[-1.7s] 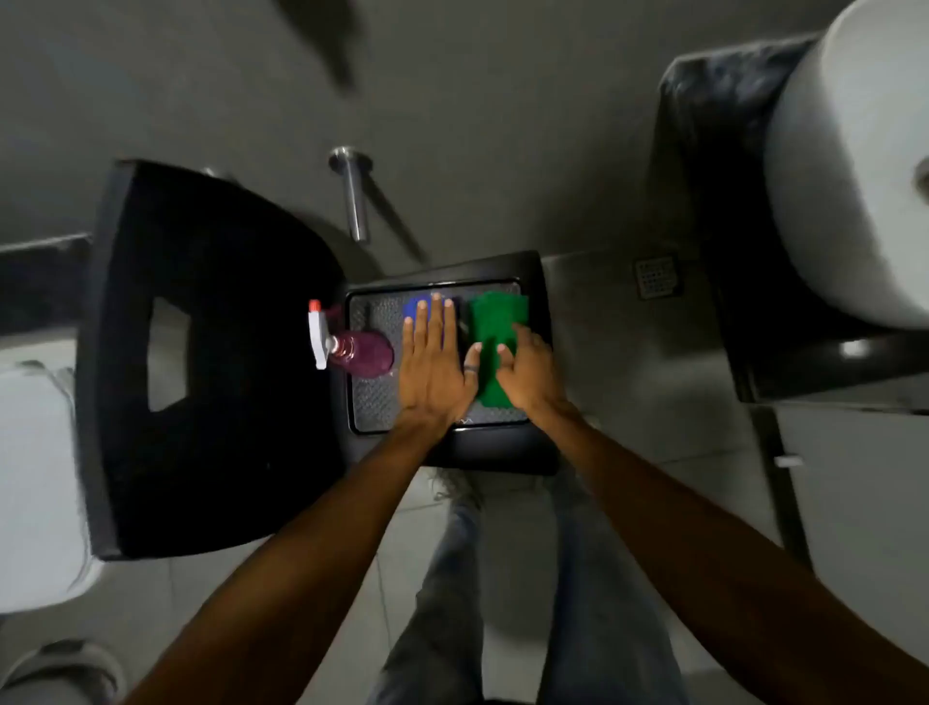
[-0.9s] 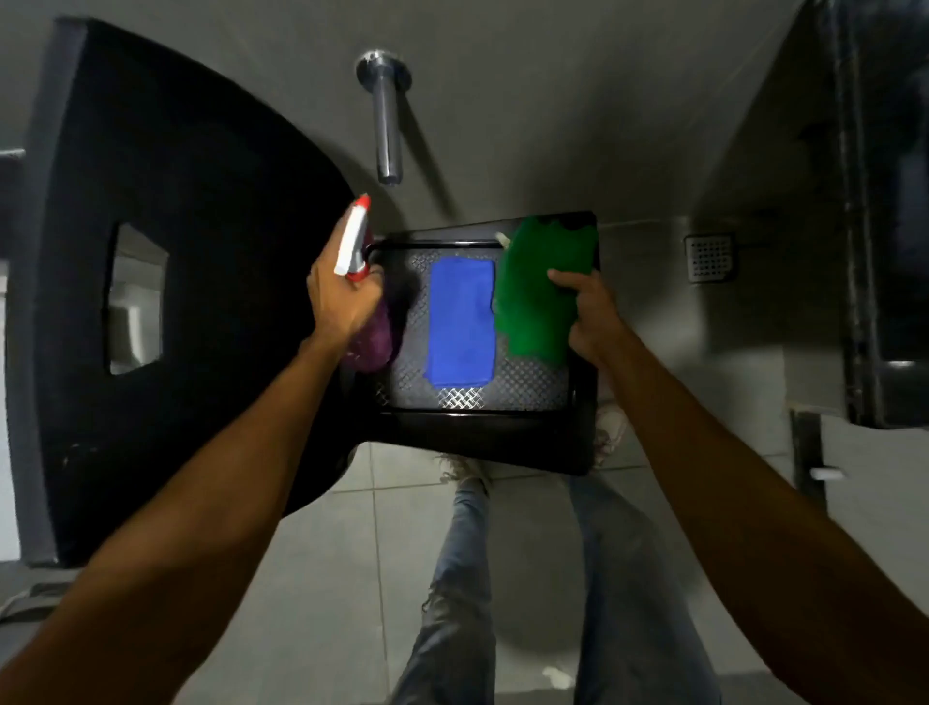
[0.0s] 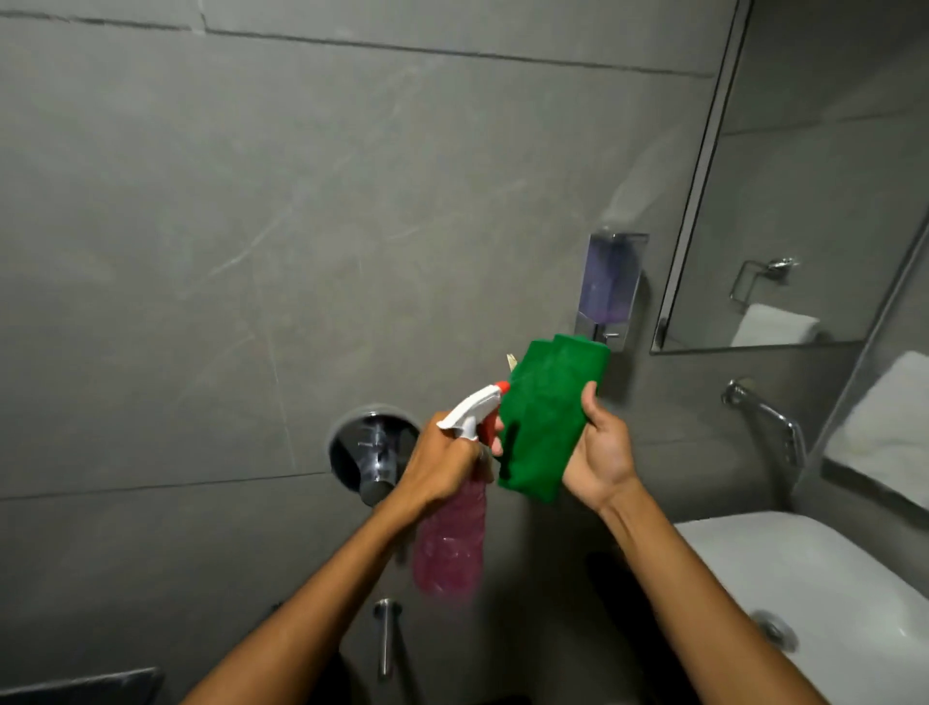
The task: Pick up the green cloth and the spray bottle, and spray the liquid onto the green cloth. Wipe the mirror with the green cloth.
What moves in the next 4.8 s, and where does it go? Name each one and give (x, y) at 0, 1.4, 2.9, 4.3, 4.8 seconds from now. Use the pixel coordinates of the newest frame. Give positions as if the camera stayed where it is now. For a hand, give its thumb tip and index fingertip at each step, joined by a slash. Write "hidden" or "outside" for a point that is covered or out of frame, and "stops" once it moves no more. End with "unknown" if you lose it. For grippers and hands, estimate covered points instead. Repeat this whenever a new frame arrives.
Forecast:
green cloth: (549, 416) (544, 563) (733, 401) (845, 277) (750, 151)
pink spray bottle with white trigger: (454, 509) outside hidden hidden hidden
left hand: (475, 445)/(507, 390) outside/(389, 690) (718, 343)/(681, 347) (701, 155)/(713, 90) (716, 70)/(721, 4)
right hand: (580, 382)/(527, 388) (563, 533)/(523, 539) (784, 397)/(748, 368) (839, 266)/(866, 245) (728, 142)/(748, 94)

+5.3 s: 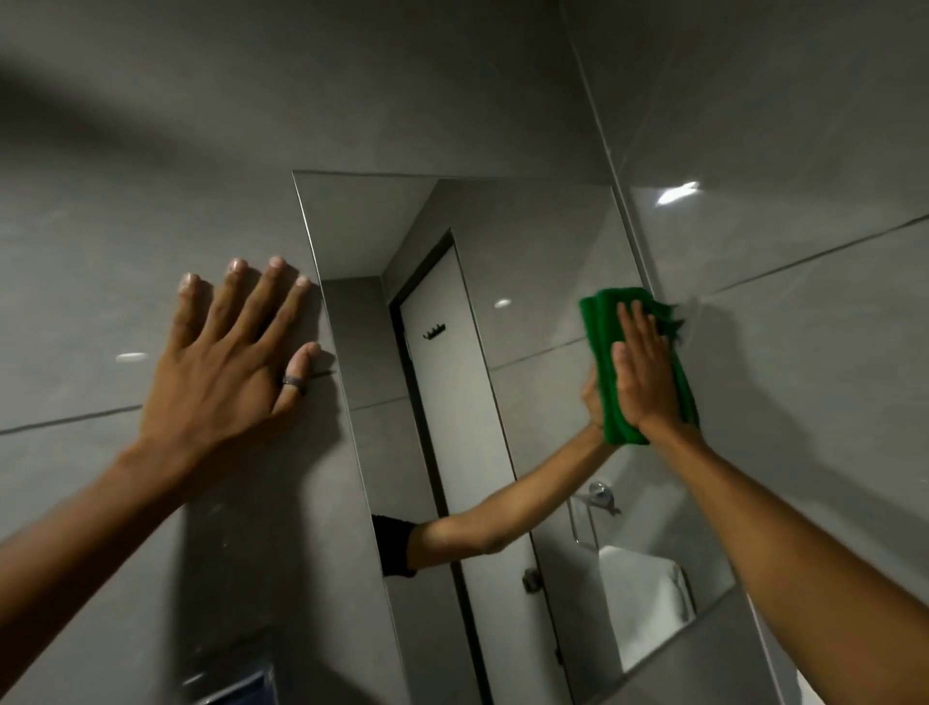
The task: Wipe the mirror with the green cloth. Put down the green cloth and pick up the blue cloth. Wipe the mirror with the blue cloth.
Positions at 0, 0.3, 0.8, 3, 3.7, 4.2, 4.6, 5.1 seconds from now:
green cloth: (633, 363) (584, 397) (357, 256) hidden hidden hidden hidden hidden
left hand: (311, 353)/(293, 275) (310, 350)/(293, 272) (286, 339)/(259, 268) unknown
right hand: (622, 341)/(626, 307) (564, 375)/(577, 332) (315, 252)/(315, 194) unknown

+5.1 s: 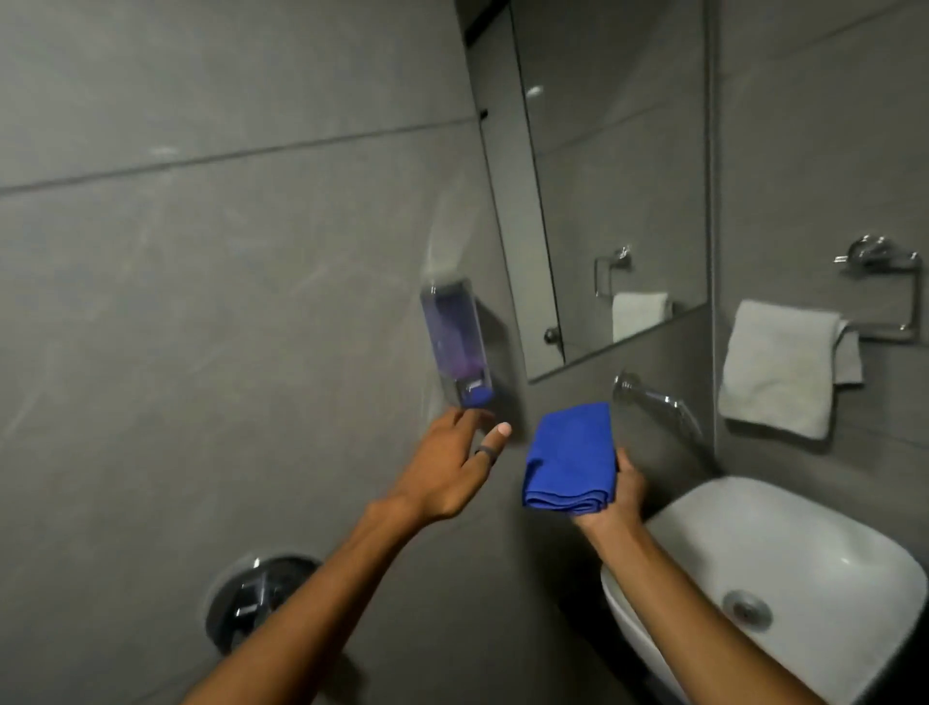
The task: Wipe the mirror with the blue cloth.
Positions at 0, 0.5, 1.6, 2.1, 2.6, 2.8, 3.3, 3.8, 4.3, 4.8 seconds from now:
blue cloth: (572, 459) (539, 315) (591, 300) (560, 205) (692, 187) (629, 220) (522, 100) (685, 47) outside (544, 230)
left hand: (503, 428)/(496, 427) (485, 226)/(481, 180) (479, 215)/(472, 156) (467, 150)/(454, 91) (469, 145)/(456, 82) (471, 144)/(456, 83) (464, 105)/(439, 44) (457, 113)/(439, 47) (456, 107)/(430, 48) (458, 174)/(444, 148)
right hand: (616, 448)/(578, 434) (529, 307)/(535, 273) (561, 304)/(578, 273) (533, 207)/(553, 163) (681, 167)/(699, 142) (611, 207)/(627, 177) (509, 88)/(508, 37) (672, 15)/outside outside (564, 197)/(541, 195)

